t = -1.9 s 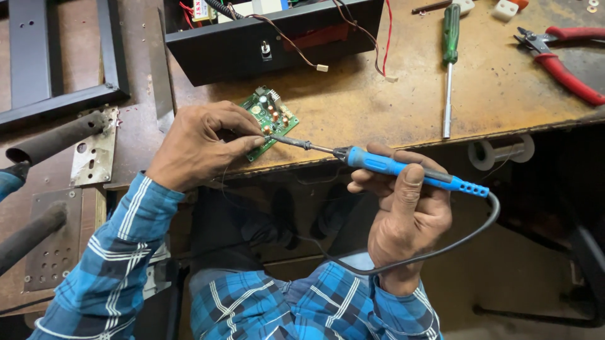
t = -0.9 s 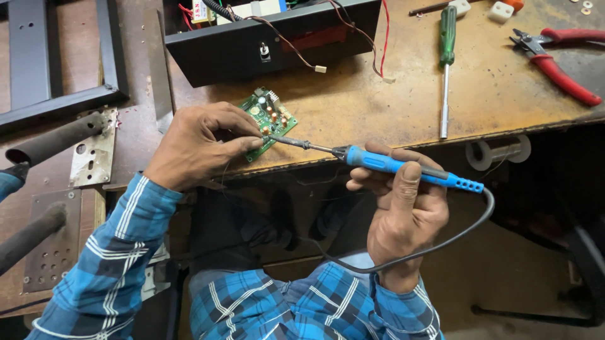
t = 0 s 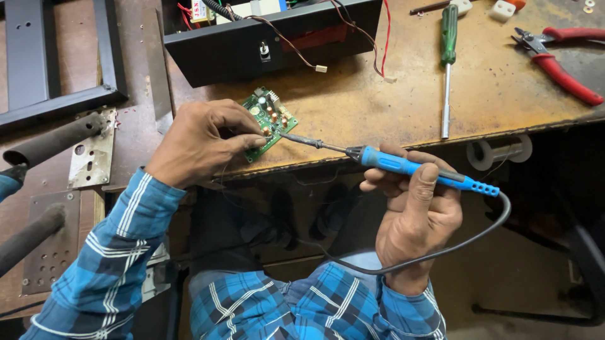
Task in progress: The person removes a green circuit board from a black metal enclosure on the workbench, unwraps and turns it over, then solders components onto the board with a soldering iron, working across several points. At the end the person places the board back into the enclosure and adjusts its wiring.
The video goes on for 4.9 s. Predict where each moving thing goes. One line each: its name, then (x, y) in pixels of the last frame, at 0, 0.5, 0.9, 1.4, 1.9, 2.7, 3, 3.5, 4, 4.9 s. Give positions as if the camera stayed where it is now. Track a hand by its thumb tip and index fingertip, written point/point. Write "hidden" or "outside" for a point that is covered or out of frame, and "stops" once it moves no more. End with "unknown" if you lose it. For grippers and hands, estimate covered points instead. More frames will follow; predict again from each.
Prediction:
blue soldering iron: (398, 164) (400, 166) (409, 170) (411, 171) (402, 171) (405, 172) (412, 176) (433, 183) (438, 185) (436, 187)
green circuit board: (266, 120) (268, 119) (267, 118) (267, 118) (269, 119) (271, 119) (273, 121) (278, 137) (272, 117) (275, 116)
left hand: (260, 141)/(260, 135) (262, 139)/(262, 129) (261, 135)/(261, 129) (262, 133)/(259, 128) (266, 133)/(261, 129) (257, 150)/(253, 145) (270, 168)/(266, 161) (266, 184)/(264, 173) (258, 160)/(251, 154) (266, 167)/(260, 162)
right hand: (431, 169)/(413, 153) (434, 170)/(415, 154) (441, 176)/(423, 157) (445, 178)/(426, 159) (436, 177)/(418, 160) (441, 179)/(424, 160) (447, 181)/(429, 164) (475, 191)/(454, 173) (494, 198)/(462, 177) (486, 198)/(455, 178)

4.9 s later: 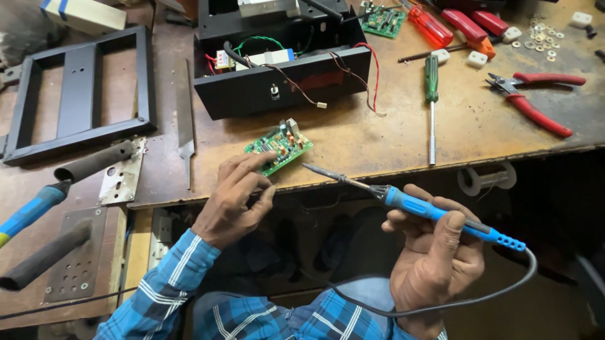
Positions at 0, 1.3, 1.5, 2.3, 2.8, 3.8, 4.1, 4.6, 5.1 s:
blue soldering iron: (418, 207) (387, 203) (383, 202) (375, 198) (365, 213) (374, 205) (382, 206) (379, 207) (374, 205)
left hand: (271, 193)/(265, 189) (276, 169)/(270, 169) (276, 169)/(270, 170) (277, 168)/(270, 170) (275, 168)/(269, 169) stops
right hand: (459, 214)/(435, 199) (415, 208)/(399, 194) (411, 207)/(395, 193) (402, 204)/(389, 190) (381, 226)/(381, 204) (399, 218)/(390, 198) (409, 217)/(398, 198) (406, 218)/(394, 199) (398, 215)/(389, 198)

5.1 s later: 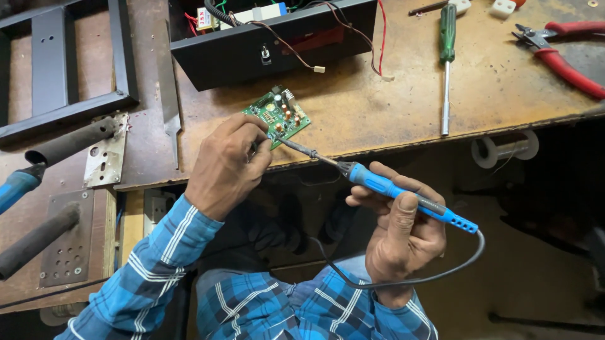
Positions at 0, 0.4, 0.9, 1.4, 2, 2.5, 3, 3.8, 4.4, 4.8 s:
blue soldering iron: (381, 184) (376, 183) (369, 188) (384, 160) (388, 162) (400, 164) (402, 167) (396, 169) stops
left hand: (268, 144)/(259, 143) (268, 144)/(260, 143) (268, 145)/(260, 146) (267, 148)/(258, 149) (266, 147)/(261, 146) (267, 145)/(262, 144) (271, 146)/(267, 138) (269, 153)/(273, 139) stops
right hand: (410, 196)/(399, 176) (405, 195)/(394, 174) (387, 201)/(386, 179) (406, 160)/(399, 147) (414, 164)/(404, 149) (434, 166)/(418, 152) (432, 171)/(417, 155) (423, 172)/(411, 157) stops

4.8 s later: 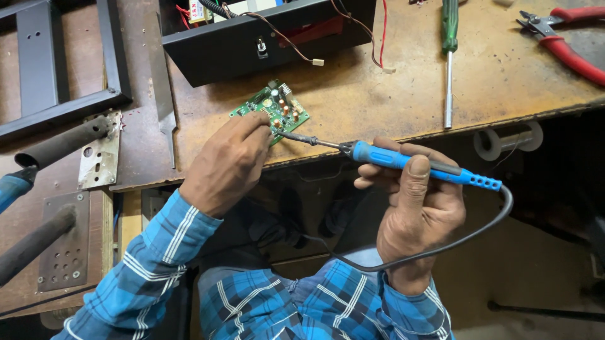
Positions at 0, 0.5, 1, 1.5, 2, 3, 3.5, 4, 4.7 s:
blue soldering iron: (391, 159) (391, 158) (393, 157) (392, 159) (394, 145) (388, 160) (396, 153) stops
right hand: (421, 162)/(407, 148) (420, 160)/(405, 147) (423, 160)/(410, 145) (421, 160)/(407, 147) (425, 141)/(406, 135) (409, 163)/(402, 142) (429, 155)/(416, 140) (426, 153)/(412, 141) (430, 156)/(414, 143)

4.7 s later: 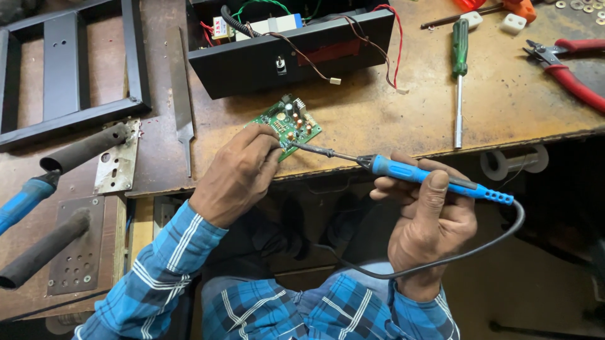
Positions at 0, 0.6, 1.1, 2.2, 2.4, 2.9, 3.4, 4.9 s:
blue soldering iron: (406, 172) (417, 177) (439, 194) (454, 218) (452, 218) (447, 227) (457, 224) (463, 226)
green circuit board: (286, 127) (287, 127) (293, 141) (307, 151) (309, 150) (318, 144) (318, 137) (334, 138)
left hand: (279, 156)/(276, 147) (280, 158)/(276, 148) (279, 192)/(277, 183) (289, 202)/(288, 191) (293, 193)/(291, 182) (298, 167)/(297, 153) (286, 148)/(285, 142) (313, 160)/(312, 153)
right hand: (441, 176)/(424, 162) (455, 182)/(437, 167) (480, 200)/(452, 184) (500, 228)/(470, 211) (498, 228)/(469, 211) (489, 235)/(464, 214) (502, 238)/(474, 214) (507, 240)/(484, 216)

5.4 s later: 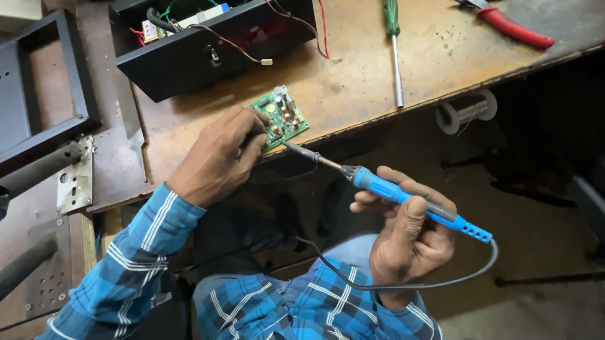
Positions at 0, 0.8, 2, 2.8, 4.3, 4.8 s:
blue soldering iron: (389, 191) (380, 189) (371, 198) (391, 151) (388, 157) (390, 137)
right hand: (420, 201)/(410, 179) (408, 198)/(400, 177) (397, 210)/(393, 185) (413, 146)/(403, 133) (412, 154)/(405, 141) (408, 124)/(400, 120)

